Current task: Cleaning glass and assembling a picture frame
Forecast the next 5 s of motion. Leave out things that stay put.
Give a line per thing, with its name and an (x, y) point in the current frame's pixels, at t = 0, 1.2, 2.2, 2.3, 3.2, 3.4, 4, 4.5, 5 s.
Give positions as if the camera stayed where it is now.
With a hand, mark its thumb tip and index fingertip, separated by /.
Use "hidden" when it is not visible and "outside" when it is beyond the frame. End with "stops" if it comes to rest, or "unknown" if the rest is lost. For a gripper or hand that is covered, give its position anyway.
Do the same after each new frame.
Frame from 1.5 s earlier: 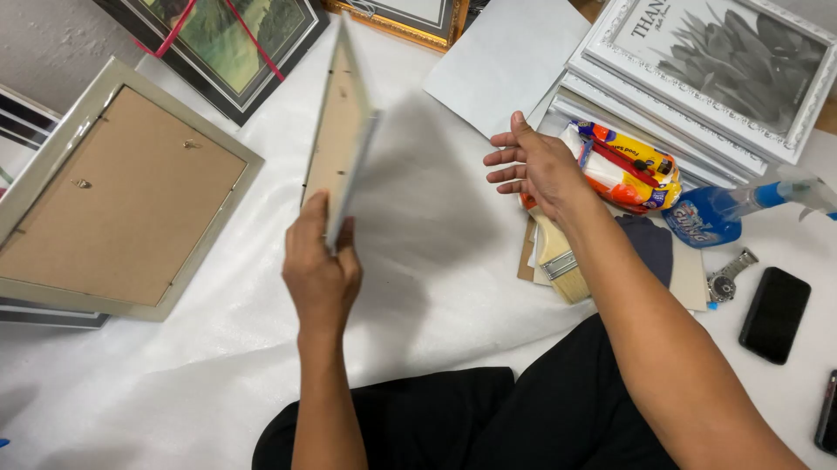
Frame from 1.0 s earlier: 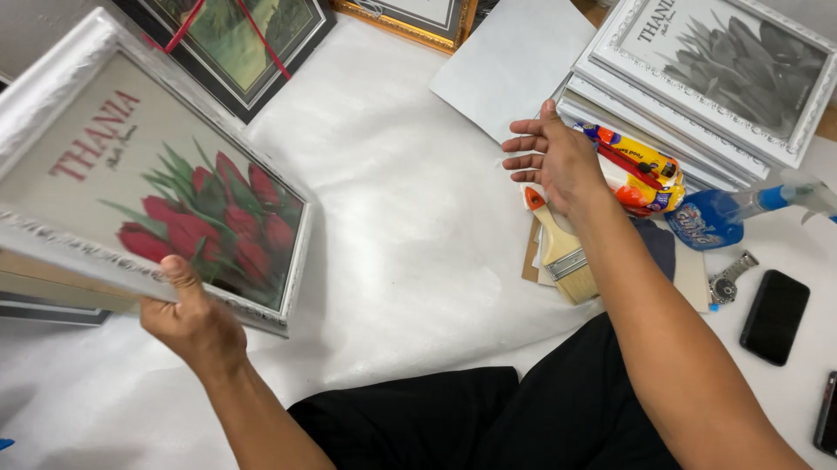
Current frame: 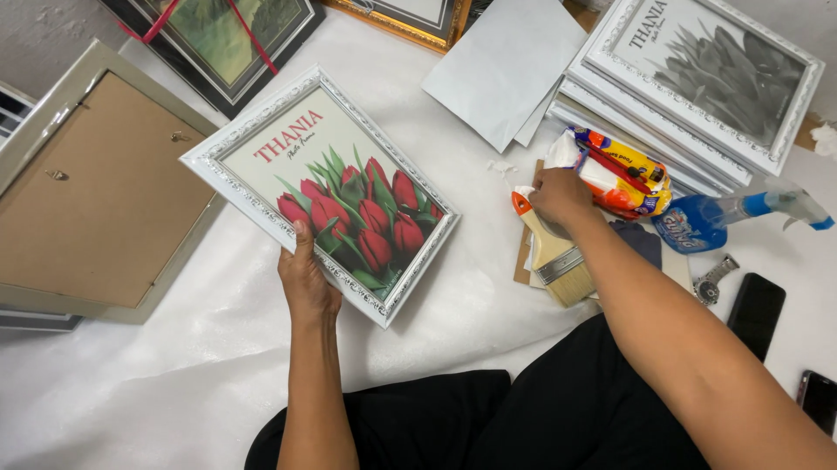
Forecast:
white picture frame with red tulip print: (324, 196) (312, 184) (308, 185) (310, 169) (291, 197) (281, 207) (324, 206) (315, 189) (320, 171)
crumpled white tissue: (526, 193) (435, 216) (369, 286) (353, 274) (249, 177) (276, 184) (234, 130) (364, 111) (379, 275)
left hand: (296, 222)/(303, 218) (343, 228)/(351, 231) (307, 225)/(333, 217) (300, 231)/(335, 207) (326, 229)/(349, 211) (310, 216)/(330, 206) (352, 245)/(327, 221) (347, 244)/(329, 222) (345, 243)/(326, 213)
right hand: (534, 195)/(535, 191) (437, 222)/(436, 215) (364, 299)/(348, 294) (352, 291)/(337, 286) (263, 181)/(243, 171) (284, 179)/(272, 162) (230, 125)/(212, 119) (372, 119)/(366, 110) (372, 328)/(373, 283)

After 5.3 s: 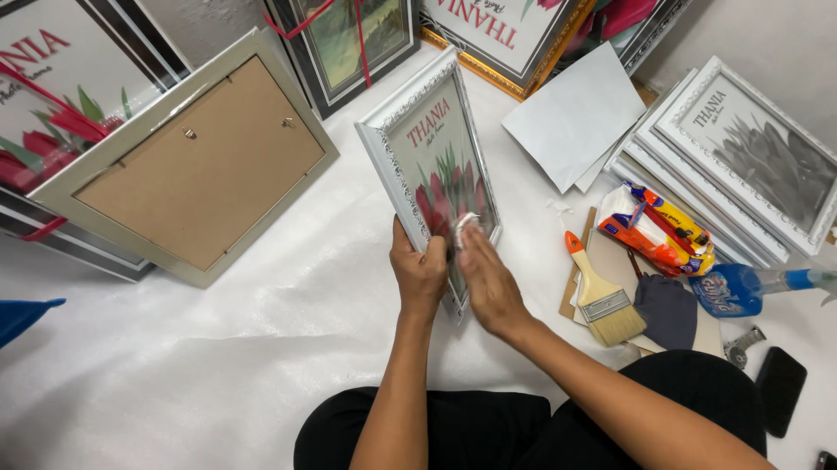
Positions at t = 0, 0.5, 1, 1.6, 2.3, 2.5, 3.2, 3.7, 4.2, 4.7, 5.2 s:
white picture frame with red tulip print: (435, 176) (434, 182) (429, 183) (434, 195) (435, 183) (436, 184) (427, 191) (422, 192) (423, 198) (422, 194) (433, 193)
crumpled white tissue: (464, 226) (435, 197) (440, 134) (398, 120) (491, 188) (497, 233) (459, 229) (424, 225) (406, 127) (426, 220) (440, 140)
left hand: (445, 244)/(435, 217) (435, 210)/(435, 206) (437, 216)/(434, 208) (442, 224)/(442, 218) (439, 222)/(438, 228) (436, 224)/(435, 228) (420, 214)/(427, 210) (403, 210)/(418, 220) (414, 214)/(426, 224) (401, 214)/(416, 226) (422, 209)/(431, 221)
right hand: (465, 248)/(464, 229) (448, 249)/(432, 204) (447, 156)/(447, 127) (395, 166)/(394, 101) (503, 193)/(491, 188) (509, 235)/(497, 240) (428, 248)/(412, 203) (433, 290)/(431, 244) (406, 173)/(404, 143) (428, 273)/(417, 224) (439, 153)/(445, 129)

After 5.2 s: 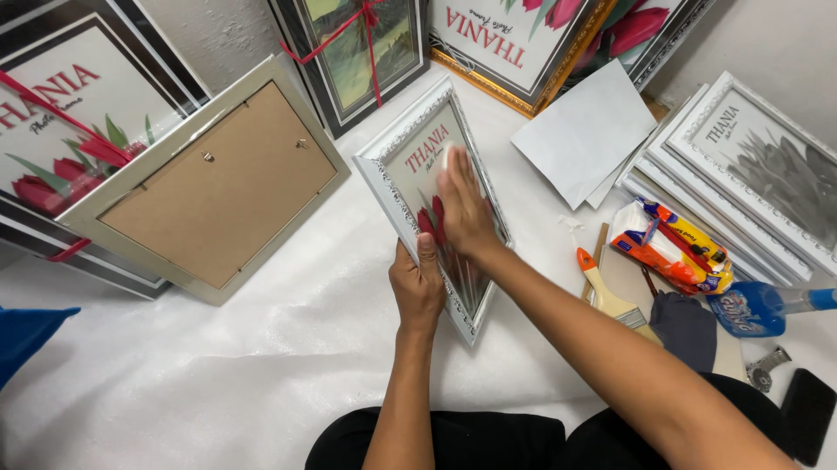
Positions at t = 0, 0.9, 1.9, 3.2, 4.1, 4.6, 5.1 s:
white picture frame with red tulip print: (438, 209) (434, 202) (421, 219) (481, 246) (292, 217) (287, 210) (258, 205)
crumpled white tissue: (446, 157) (505, 280) hidden hidden hidden hidden hidden
left hand: (426, 226)/(436, 236) (419, 230)/(431, 248) (417, 226)/(410, 235) (412, 236)/(422, 244) (386, 244)/(395, 239) (332, 238)/(323, 221) (191, 272)/(118, 275)
right hand: (444, 170)/(451, 145) (535, 303)/(529, 300) (553, 224)/(569, 214) (556, 233)/(550, 223) (283, 196)/(266, 200) (264, 183)/(256, 188) (223, 158)/(194, 142)

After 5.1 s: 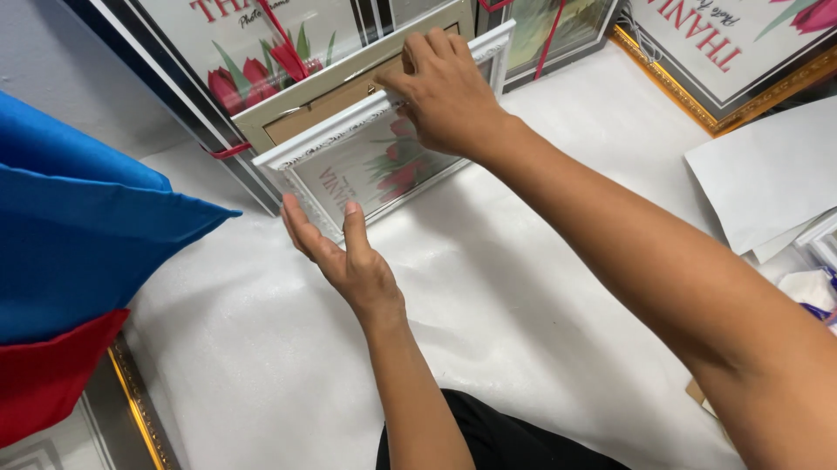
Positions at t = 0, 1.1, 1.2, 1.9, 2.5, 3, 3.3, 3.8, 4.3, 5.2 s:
white picture frame with red tulip print: (379, 150) (310, 104) stops
white picture frame with gray tulip print: outside outside outside outside outside outside outside outside outside (713, 242)
left hand: (355, 214)/(288, 197) (637, 262)/(625, 246) (652, 281)/(643, 270) outside outside outside outside outside outside (521, 230)/(538, 220)
right hand: (399, 100)/(380, 77) (745, 309)/(772, 271) (782, 291)/(821, 267) outside outside outside outside outside outside outside

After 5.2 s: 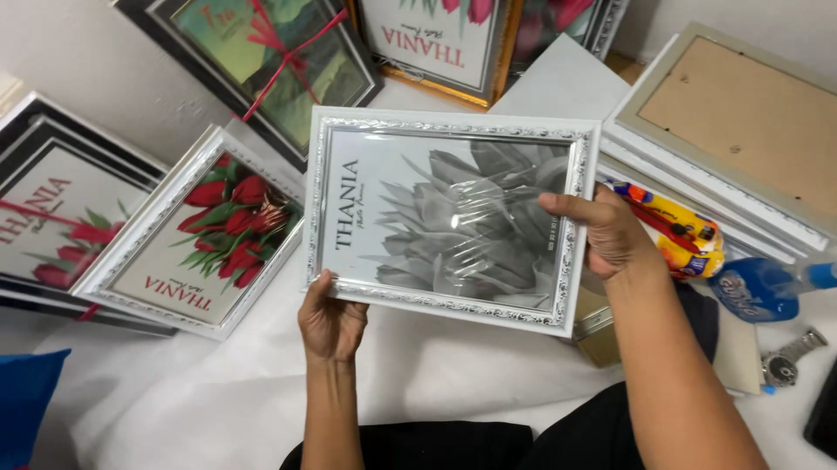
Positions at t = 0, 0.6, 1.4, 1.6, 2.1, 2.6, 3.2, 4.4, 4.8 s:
white picture frame with gray tulip print: (451, 219) (449, 261) (355, 259) (340, 285) (378, 266) (420, 282) (435, 298) stops
paintbrush with orange-tipped handle: (595, 320) (595, 320) (595, 320) (595, 320) (595, 320) (595, 320) (580, 326) (408, 349) (404, 360)
left hand: (321, 277)/(332, 263) (301, 293)/(307, 269) (230, 309)/(233, 271) (196, 335)/(264, 297) (224, 307)/(242, 257) (349, 306)/(323, 288) (361, 317)/(334, 296) (377, 356)/(317, 308) (368, 336)/(318, 309)
right hand: (553, 210)/(555, 188) (540, 220)/(539, 213) (481, 251)/(493, 212) (476, 275)/(459, 249) (512, 242)/(489, 223) (519, 266)/(522, 250) (554, 278)/(559, 260) (417, 345)/(410, 334) (416, 361)/(404, 348)

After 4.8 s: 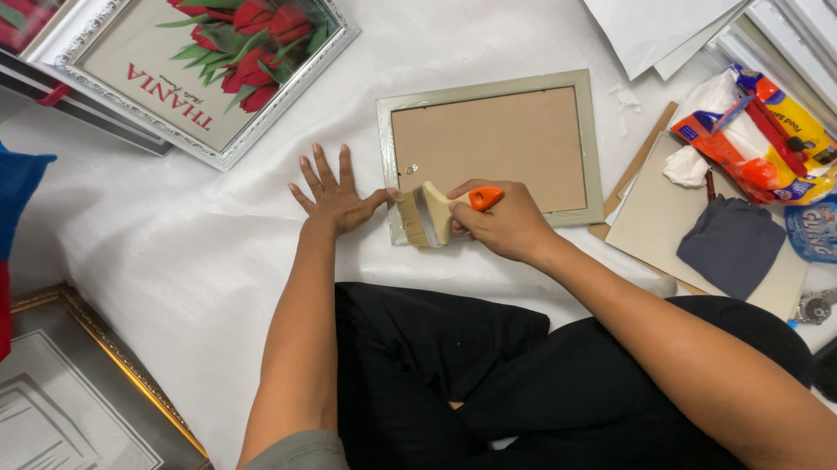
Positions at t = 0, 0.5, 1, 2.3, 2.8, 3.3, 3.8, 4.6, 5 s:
paintbrush with orange-tipped handle: (442, 211) (617, 166) (478, 202) (612, 162) (556, 170) (406, 218) (335, 83) (319, 86) (432, 79)
left hand: (396, 186)/(343, 147) (403, 206)/(339, 148) (407, 203)/(344, 146) (407, 210)/(339, 149) (407, 204)/(341, 147) (377, 166)/(338, 146) (389, 169)/(340, 146) (401, 192)/(335, 144) (404, 193)/(339, 144)
right hand: (458, 213)/(445, 199) (628, 145)/(636, 169) (485, 206)/(473, 198) (613, 142)/(638, 161) (554, 164)/(580, 161) (441, 205)/(435, 211) (390, 70)/(397, 82) (400, 100)/(387, 90) (491, 93)/(479, 78)

